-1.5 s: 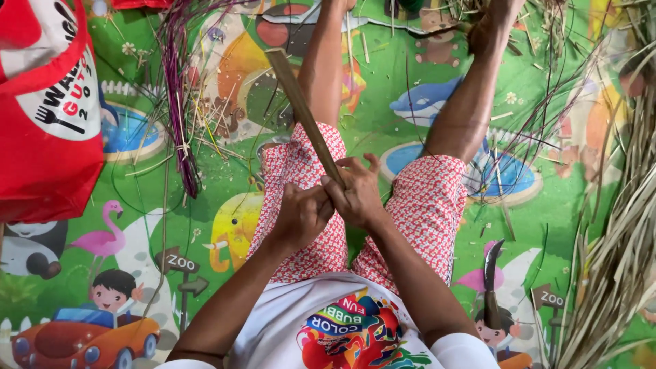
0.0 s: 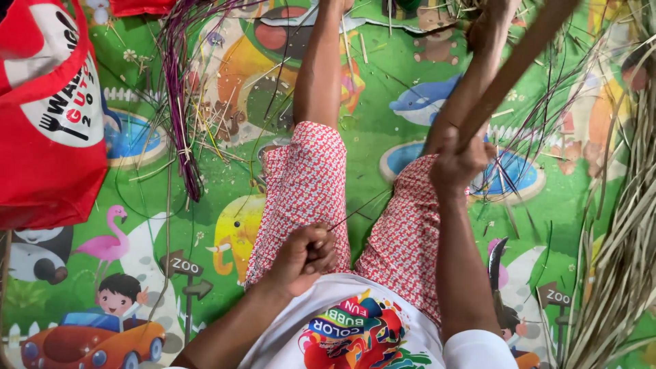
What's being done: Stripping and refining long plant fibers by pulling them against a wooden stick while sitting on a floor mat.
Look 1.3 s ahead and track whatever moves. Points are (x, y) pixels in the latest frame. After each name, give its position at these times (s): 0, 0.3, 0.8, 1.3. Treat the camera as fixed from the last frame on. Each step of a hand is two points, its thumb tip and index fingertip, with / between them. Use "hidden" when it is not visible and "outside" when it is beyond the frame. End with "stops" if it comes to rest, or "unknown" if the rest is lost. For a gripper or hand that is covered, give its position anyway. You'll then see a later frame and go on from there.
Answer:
flat wooden stick: (509, 74) (420, 87) (356, 101) (425, 89)
thin purple fiber strand: (360, 208) (348, 199) hidden hidden
left hand: (324, 229)/(312, 242) (334, 222)/(323, 234) (347, 232)/(343, 248) (217, 202)/(239, 154)
right hand: (451, 129)/(453, 144) (400, 159)/(393, 152) (352, 165)/(360, 183) (398, 145)/(396, 159)

